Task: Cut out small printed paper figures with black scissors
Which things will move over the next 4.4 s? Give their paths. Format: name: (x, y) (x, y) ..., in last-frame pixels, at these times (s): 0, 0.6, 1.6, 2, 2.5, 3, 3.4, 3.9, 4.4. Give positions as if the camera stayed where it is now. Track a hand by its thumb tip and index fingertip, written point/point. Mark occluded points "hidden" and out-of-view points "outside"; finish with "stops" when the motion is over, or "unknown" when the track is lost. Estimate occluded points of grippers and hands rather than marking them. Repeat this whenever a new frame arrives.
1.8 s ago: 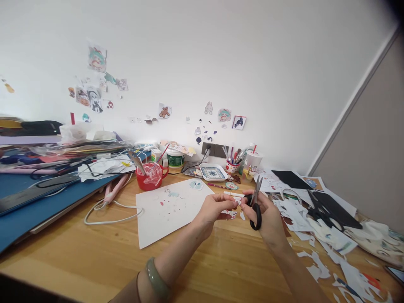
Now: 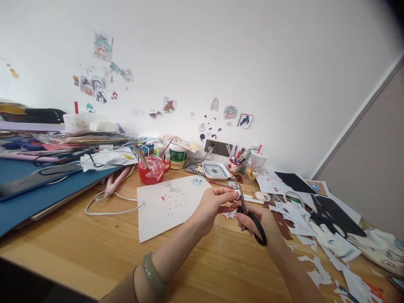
right hand: (235, 214)/(231, 210) (235, 216)/(232, 213) (236, 217)/(233, 213) (235, 219)/(233, 215) (236, 218)/(234, 215) (236, 219)/(243, 226) (236, 218)/(240, 224) (235, 218)/(236, 216) (235, 215)/(236, 217)

